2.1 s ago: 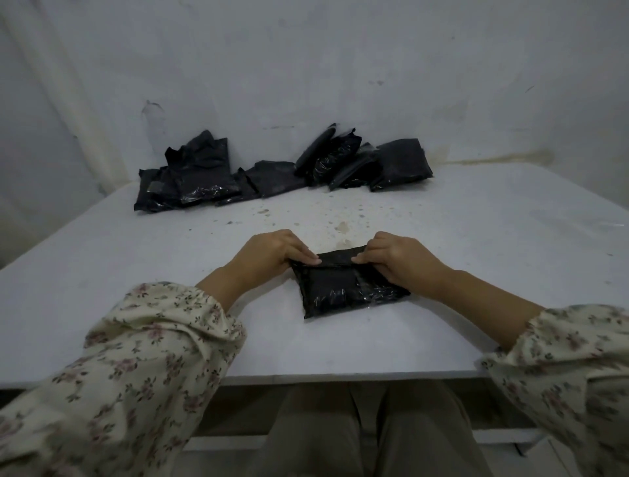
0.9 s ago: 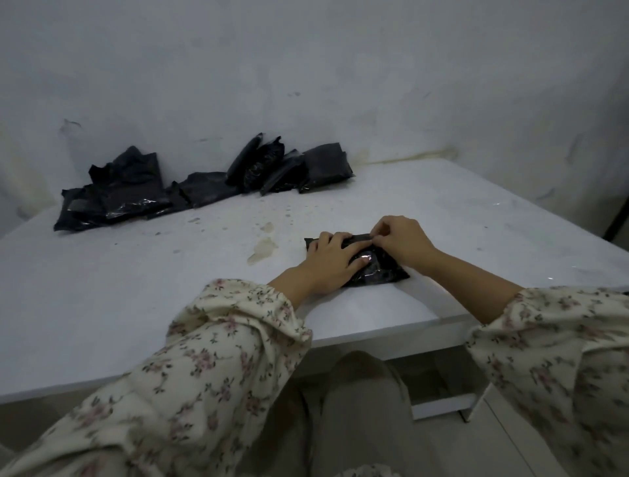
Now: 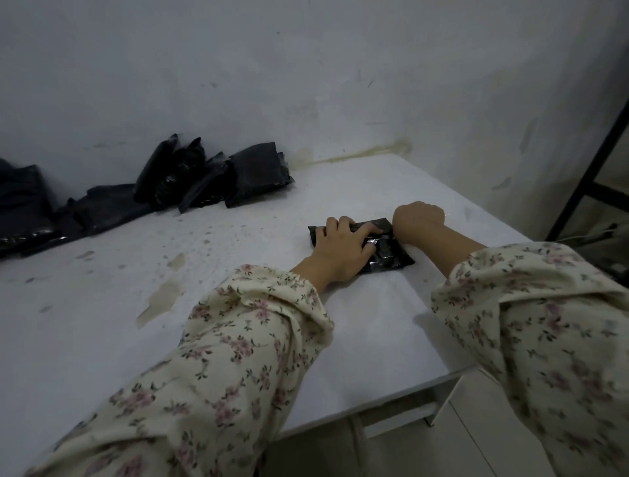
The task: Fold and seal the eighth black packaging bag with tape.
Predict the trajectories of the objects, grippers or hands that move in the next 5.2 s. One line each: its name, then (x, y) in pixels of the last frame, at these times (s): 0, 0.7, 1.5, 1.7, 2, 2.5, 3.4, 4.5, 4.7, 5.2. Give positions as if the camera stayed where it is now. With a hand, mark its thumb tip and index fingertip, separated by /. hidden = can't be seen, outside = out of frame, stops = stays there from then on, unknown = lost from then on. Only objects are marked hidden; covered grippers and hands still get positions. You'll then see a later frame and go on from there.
black plastic packaging bag: (364, 247) (362, 247) (363, 248) (361, 248) (350, 249) (271, 276) (240, 289) (243, 290) stops
clear tape strip: hidden hidden hidden hidden (352, 199) (275, 206) (224, 232) (242, 259) (246, 262) (246, 266)
left hand: (370, 239)/(375, 226) (370, 236)/(376, 231) (369, 238)/(376, 226) (373, 236)/(374, 226) (359, 241)/(365, 229) (273, 263)/(286, 258) (210, 228)/(209, 234) (215, 251)/(207, 256) (218, 254)/(211, 261) (219, 264)/(212, 269)
right hand: (410, 228)/(409, 227) (407, 226)/(416, 208) (398, 218)/(405, 215) (381, 190)/(381, 202) (349, 186)/(349, 195) (276, 215)/(275, 207) (240, 238)/(230, 238) (266, 257)/(259, 250) (273, 261)/(273, 247) (276, 263)/(282, 244)

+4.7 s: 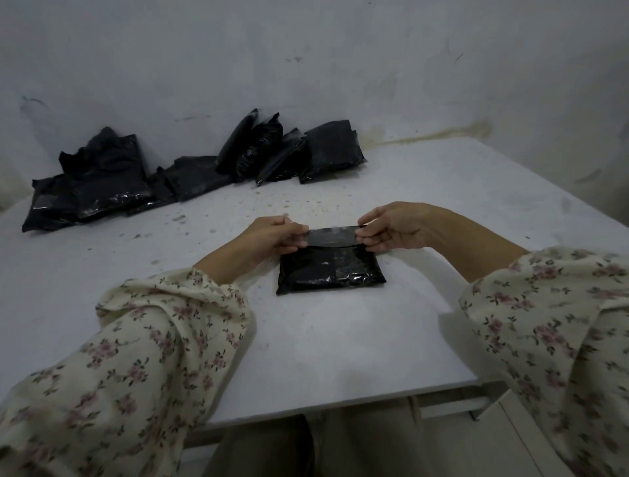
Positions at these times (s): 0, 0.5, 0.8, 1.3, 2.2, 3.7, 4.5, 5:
black plastic packaging bag: (330, 263) (331, 262) (331, 261) (331, 261) (330, 261) (324, 262) (315, 263) (317, 265)
clear tape strip: (332, 236) (333, 239) (332, 239) (333, 240) (334, 241) (295, 247) (306, 244) (311, 244)
left hand: (308, 226)/(301, 232) (308, 236)/(302, 239) (310, 237)/(300, 238) (310, 241)/(297, 241) (312, 241)/(305, 245) (276, 241)/(273, 234) (283, 256)/(290, 245) (291, 235)/(290, 246)
right hand: (359, 237)/(358, 224) (360, 240)/(369, 221) (358, 239)/(365, 228) (360, 242)/(366, 231) (362, 245)/(367, 238) (300, 236)/(303, 240) (299, 229)/(298, 230) (304, 235)/(301, 237)

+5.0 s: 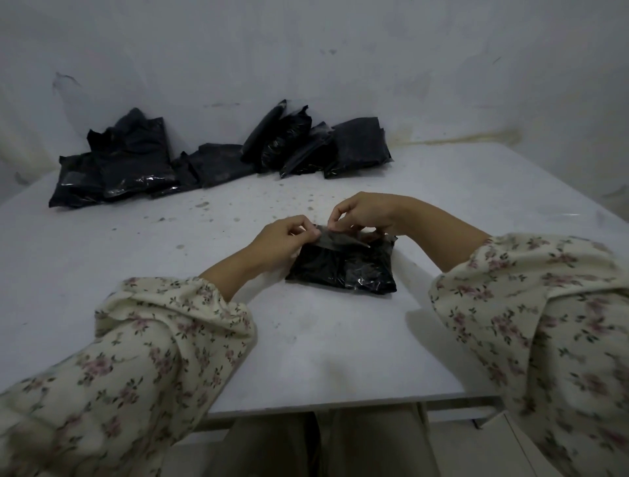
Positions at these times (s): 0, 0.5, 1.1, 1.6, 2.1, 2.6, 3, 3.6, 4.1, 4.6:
black plastic packaging bag: (343, 262) (345, 265) (341, 265) (340, 264) (340, 264) (342, 266) (350, 268) (354, 270) (355, 270) (349, 270)
clear tape strip: (339, 240) (342, 252) (341, 249) (341, 244) (338, 243) (334, 239) (341, 241) (343, 241) (346, 239) (340, 224)
left hand: (319, 230)/(317, 241) (315, 230)/(310, 235) (311, 225)/(307, 235) (309, 224)/(306, 236) (307, 222)/(307, 235) (300, 220)/(299, 236) (312, 229)/(306, 242) (316, 233)/(309, 249) (317, 233)/(314, 244) (304, 221)/(306, 240)
right hand: (332, 230)/(329, 232) (365, 252)/(367, 250) (374, 256)/(372, 252) (377, 243)/(374, 245) (372, 248)/(369, 245) (362, 231)/(364, 236) (366, 233)/(367, 233) (374, 236)/(374, 227) (379, 230)/(383, 218) (372, 223)/(377, 211)

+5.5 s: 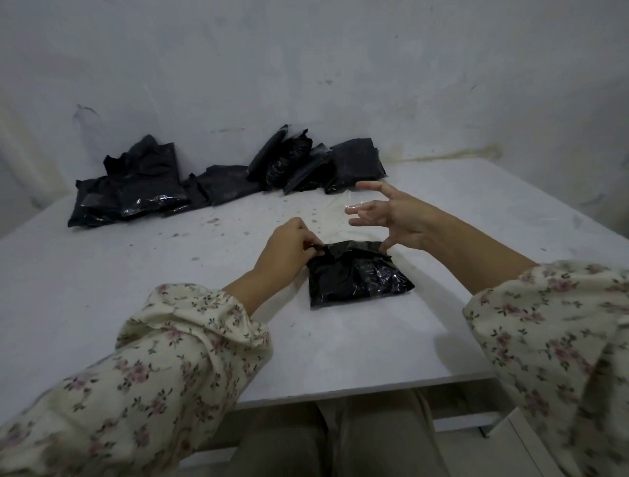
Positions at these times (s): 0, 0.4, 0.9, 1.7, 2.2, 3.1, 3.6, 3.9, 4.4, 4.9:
clear tape strip: (348, 204) (355, 210) (336, 201) (351, 193) (355, 191) (348, 203) (341, 214) (347, 203) (339, 212) (343, 209)
left hand: (318, 248)/(319, 243) (319, 264)/(330, 250) (318, 251)/(317, 229) (319, 249)/(320, 237) (324, 248)/(313, 233) (331, 244)/(343, 240) (347, 222)/(340, 247) (346, 238)/(342, 242) (320, 234)/(312, 230) (307, 248)/(305, 239)
right hand: (361, 220)/(355, 191) (359, 220)/(354, 201) (354, 243)/(349, 183) (358, 229)/(356, 168) (363, 227)/(363, 164) (357, 224)/(366, 172) (351, 238)/(360, 180) (353, 229)/(370, 171) (352, 247)/(355, 182) (355, 244)/(366, 179)

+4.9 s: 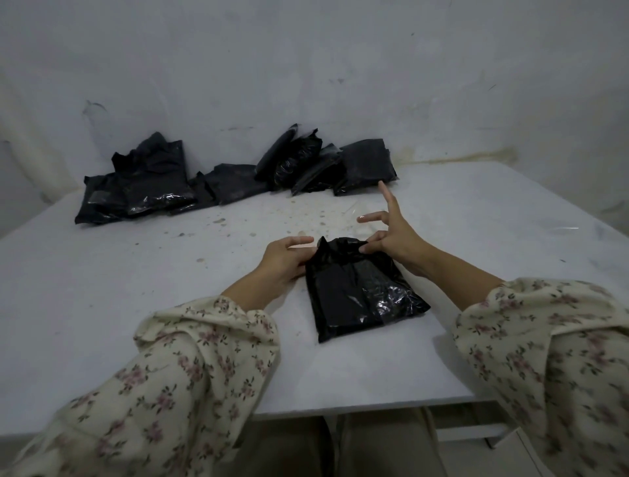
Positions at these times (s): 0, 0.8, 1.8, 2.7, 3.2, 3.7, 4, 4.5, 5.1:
black plastic packaging bag: (363, 289) (345, 283) (335, 290) (341, 302) stops
clear tape strip: (353, 213) (344, 213) (337, 220) (321, 253) (348, 245) (323, 231) (320, 240) stops
left hand: (314, 253)/(313, 243) (327, 251)/(331, 232) (320, 265)/(328, 257) (302, 289)/(323, 283) (283, 229)/(310, 264) (307, 220)/(328, 268) (310, 241)/(316, 266) (297, 232)/(312, 261) (315, 254)/(318, 270)
right hand: (364, 250)/(378, 182) (351, 250)/(365, 181) (350, 270)/(355, 185) (347, 267)/(358, 203) (361, 243)/(355, 218) (353, 231)/(346, 199) (352, 230)/(344, 206) (346, 232)/(341, 211) (345, 230)/(343, 217)

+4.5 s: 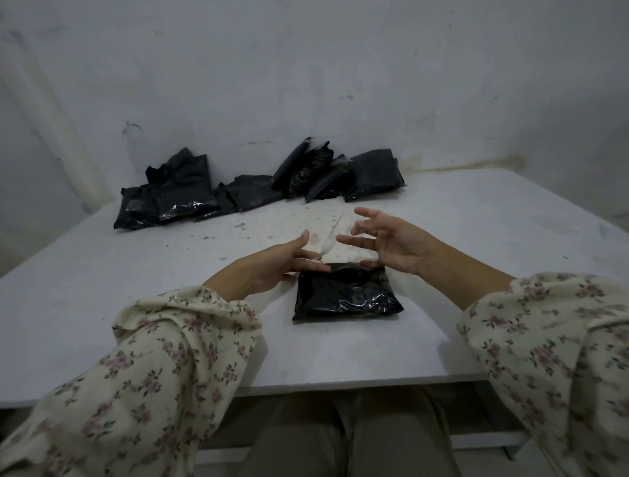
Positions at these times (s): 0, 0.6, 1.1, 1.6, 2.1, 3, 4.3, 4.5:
clear tape strip: (331, 236) (331, 235) (335, 256) (340, 269) (335, 270) (337, 275) stops
left hand: (311, 231)/(324, 258) (327, 250)/(330, 266) (304, 256)/(299, 260) (304, 264)/(299, 273) (298, 260)/(308, 275) (317, 265)/(293, 268) (308, 253)/(298, 269) (307, 257)/(298, 267)
right hand: (354, 228)/(350, 212) (353, 227)/(351, 216) (365, 252)/(365, 237) (367, 263)/(362, 254) (360, 263)/(362, 260) (356, 272)/(361, 263) (362, 270)/(359, 253) (360, 274)/(362, 257)

